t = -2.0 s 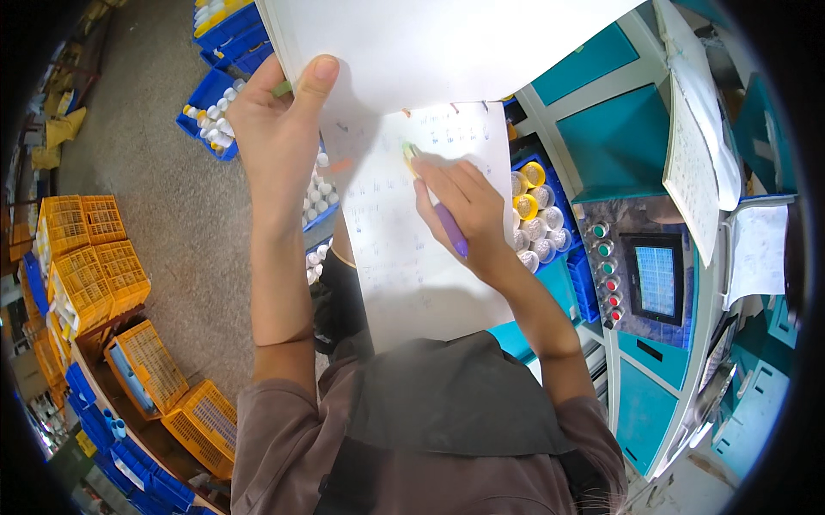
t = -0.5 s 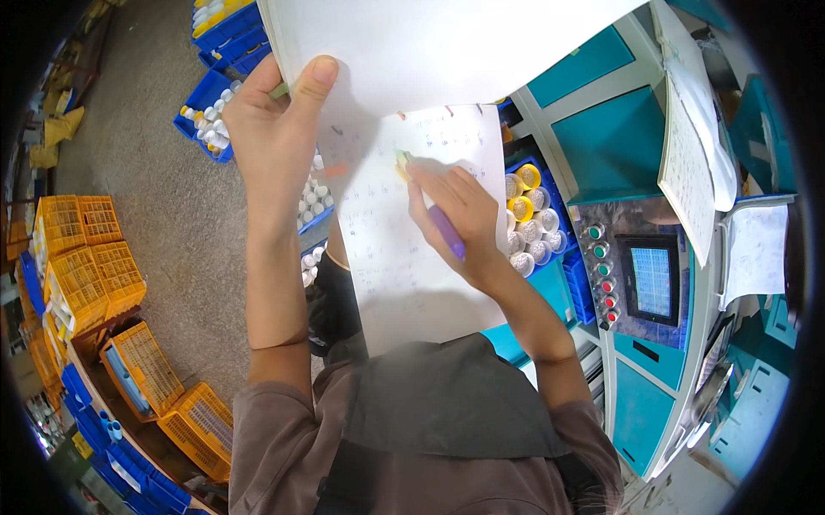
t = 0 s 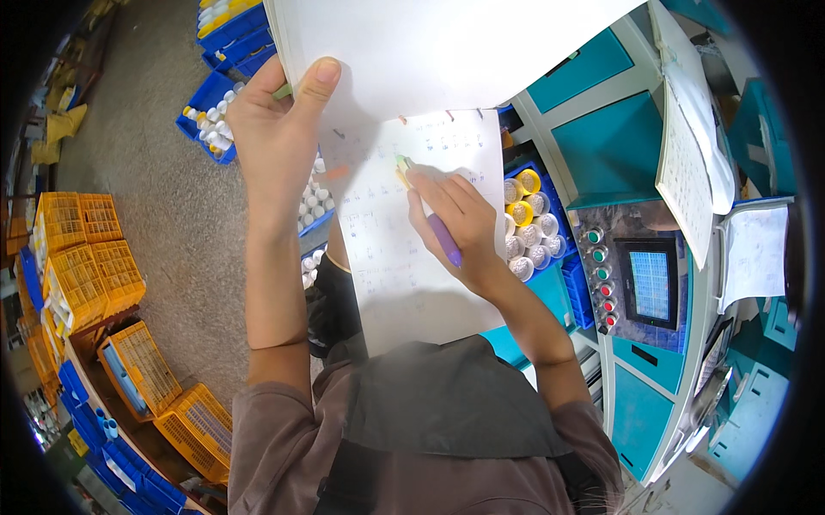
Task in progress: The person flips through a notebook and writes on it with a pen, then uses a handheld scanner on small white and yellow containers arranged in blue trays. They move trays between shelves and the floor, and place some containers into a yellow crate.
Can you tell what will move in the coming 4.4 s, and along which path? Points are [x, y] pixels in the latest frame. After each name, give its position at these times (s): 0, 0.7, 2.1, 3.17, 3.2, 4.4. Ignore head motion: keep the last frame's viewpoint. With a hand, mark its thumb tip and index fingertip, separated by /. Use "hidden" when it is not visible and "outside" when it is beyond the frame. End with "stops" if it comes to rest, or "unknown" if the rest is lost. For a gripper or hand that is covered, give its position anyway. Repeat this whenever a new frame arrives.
white ring-bound notebook: [415, 139] [418, 142] [425, 151] [391, 142] stops
purple pen with green and yellow end: [429, 212] [428, 203] [518, 216] [462, 170] stops
left hand: [340, 62]/[329, 52] [337, 60]/[325, 52] [313, 59]/[302, 48] [321, 59]/[316, 45] [319, 59]/[315, 45] [304, 64]/[304, 50]
right hand: [414, 191]/[413, 173] [415, 193]/[414, 174] [479, 196]/[461, 203] [406, 150]/[421, 157] stops

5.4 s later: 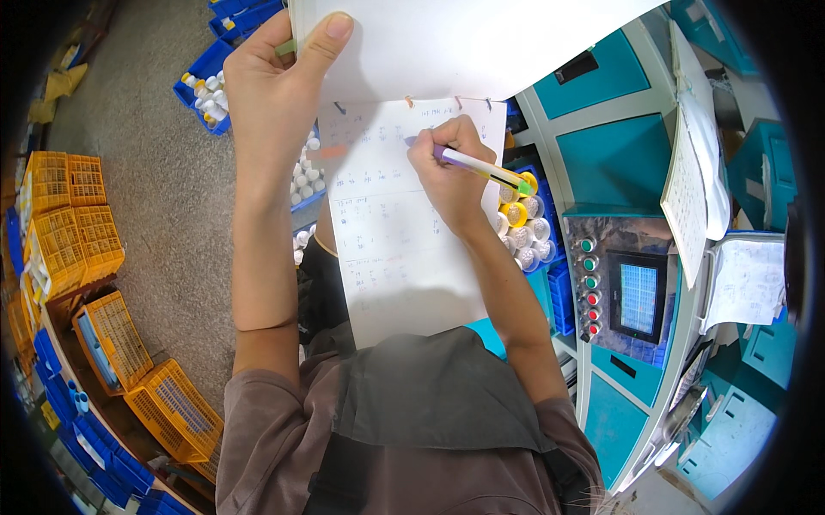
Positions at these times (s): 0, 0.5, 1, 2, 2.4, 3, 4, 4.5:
white ring-bound notebook: [410, 122] [418, 118] [442, 148] [681, 27] [683, 69] stops
purple pen with green and yellow end: [469, 164] [538, 175] [517, 198] [509, 335] [549, 368] [603, 322] [607, 310] [619, 299]
left hand: [330, 31]/[328, 17] [330, 29]/[323, 20] [280, 106]/[275, 74] outside [563, 47]/[551, 40] [457, 140]/[469, 122] [448, 115]/[450, 102] [454, 119]/[453, 106]
right hand: [420, 132]/[434, 146] [506, 131]/[508, 128] [494, 167]/[489, 155] [522, 328]/[530, 310] [577, 362]/[567, 345] [595, 323]/[608, 320] [602, 311]/[617, 311] [608, 300]/[624, 301]

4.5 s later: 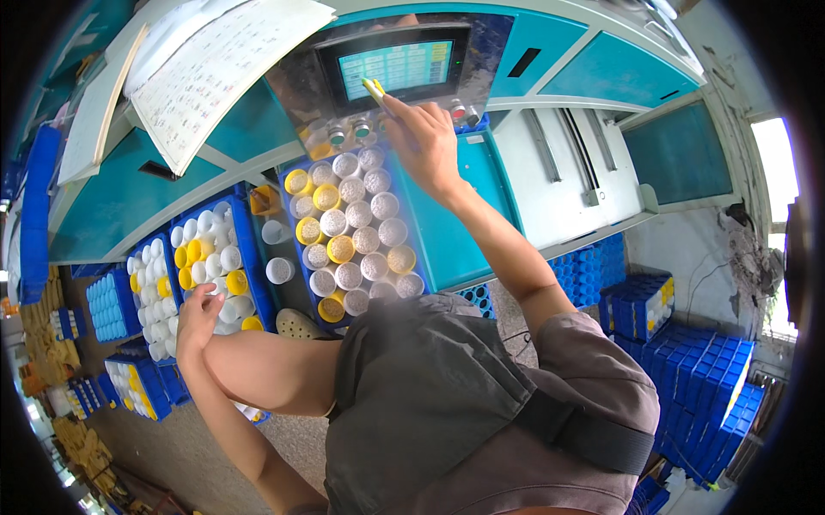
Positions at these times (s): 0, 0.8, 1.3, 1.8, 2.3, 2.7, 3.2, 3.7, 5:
purple pen with green and yellow end: [388, 107] [403, 110] [416, 103] [407, 109] [444, 94] [430, 111] [442, 115] [436, 104] [456, 112]
right hand: [390, 124]/[390, 100] [402, 120]/[400, 98] [416, 112]/[414, 92] [408, 117]/[406, 96] [438, 102]/[442, 80] [429, 114]/[427, 96] [439, 115]/[437, 99] [434, 109]/[435, 90] [456, 114]/[455, 99]

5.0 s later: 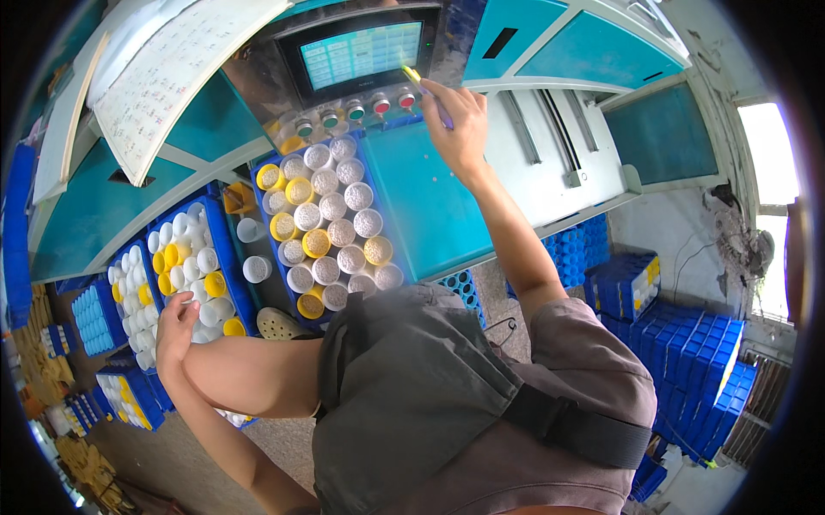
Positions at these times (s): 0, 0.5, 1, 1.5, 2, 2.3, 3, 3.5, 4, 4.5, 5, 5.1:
purple pen with green and yellow end: [428, 97] [414, 87] [370, 95] [376, 89] [416, 89] [430, 80] [407, 67] [436, 73] [474, 13] hidden hidden hidden
left hand: [196, 304]/[190, 296] [195, 302]/[191, 295] [195, 301]/[191, 293] [194, 305]/[190, 297] [193, 307]/[190, 299] [194, 306]/[190, 299] [195, 305]/[190, 297] [195, 304]/[190, 296] [175, 299]/[173, 292] [300, 421]/[306, 420] [306, 434]/[314, 427] [292, 431]/[300, 423]
right hand: [427, 98]/[426, 83] [413, 90]/[410, 71] [375, 99]/[368, 81] [378, 94]/[373, 79] [417, 96]/[414, 77] [431, 84]/[430, 65] [409, 74]/[406, 54] [432, 78]/[433, 64] [458, 14]/outside [392, 87]/[387, 74] [349, 259]/[340, 246] [347, 265]/[338, 252]

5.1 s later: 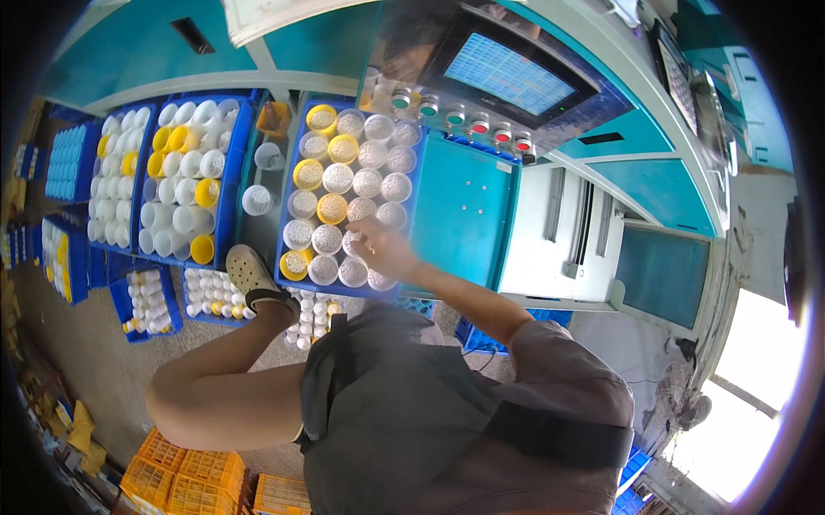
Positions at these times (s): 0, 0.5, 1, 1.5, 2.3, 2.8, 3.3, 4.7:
blue tray of white and yellow cups: [351, 196] [351, 196] [351, 196] [351, 196] [351, 196] [351, 196] [351, 196] [323, 366]
left hand: [216, 378]/[226, 371] [184, 371]/[195, 357] [185, 369]/[198, 355] [170, 411]/[172, 372] [151, 383]/[148, 353] [152, 418]/[150, 391] [182, 466]/[174, 443] [320, 423]/[320, 417]
right hand: [354, 247]/[352, 230] [379, 239]/[379, 220] [378, 183]/[379, 166] [337, 119]/[338, 124] [392, 193]/[392, 189] [389, 283]/[385, 276] [390, 233]/[387, 228] [400, 330]/[401, 326]

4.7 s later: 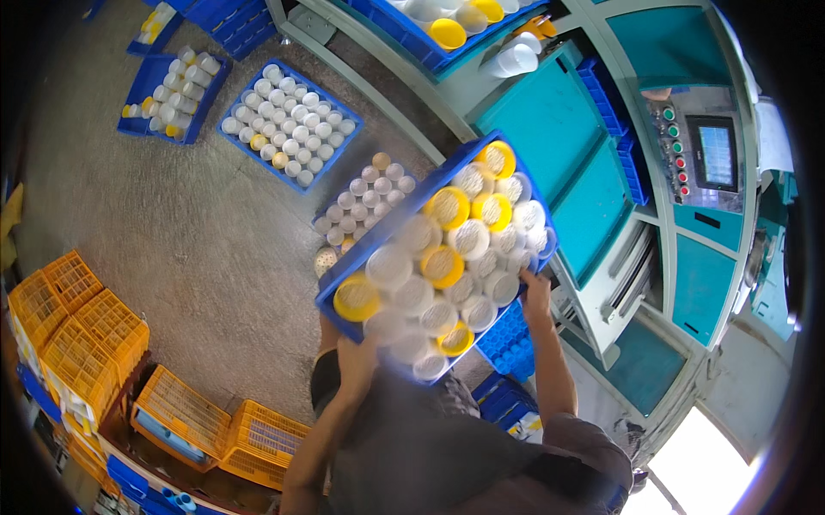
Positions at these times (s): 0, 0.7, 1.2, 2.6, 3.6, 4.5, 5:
blue tray of white and yellow cups: [441, 255] [372, 210] [368, 205] stops
blue tray of light blue cups: hidden hidden [315, 394] [337, 396] [561, 303] [611, 245] hidden
left hand: [378, 330]/[375, 323] [341, 250]/[341, 253] [362, 346]/[338, 337] [341, 391]/[334, 383] [483, 312]/[476, 309] [295, 356]/[289, 352] [325, 430]/[327, 426]
right hand: [522, 266]/[519, 264] [431, 224]/[436, 222] [395, 350]/[401, 323] [412, 392]/[404, 366] [429, 377]/[431, 368] [408, 365]/[415, 356] unknown

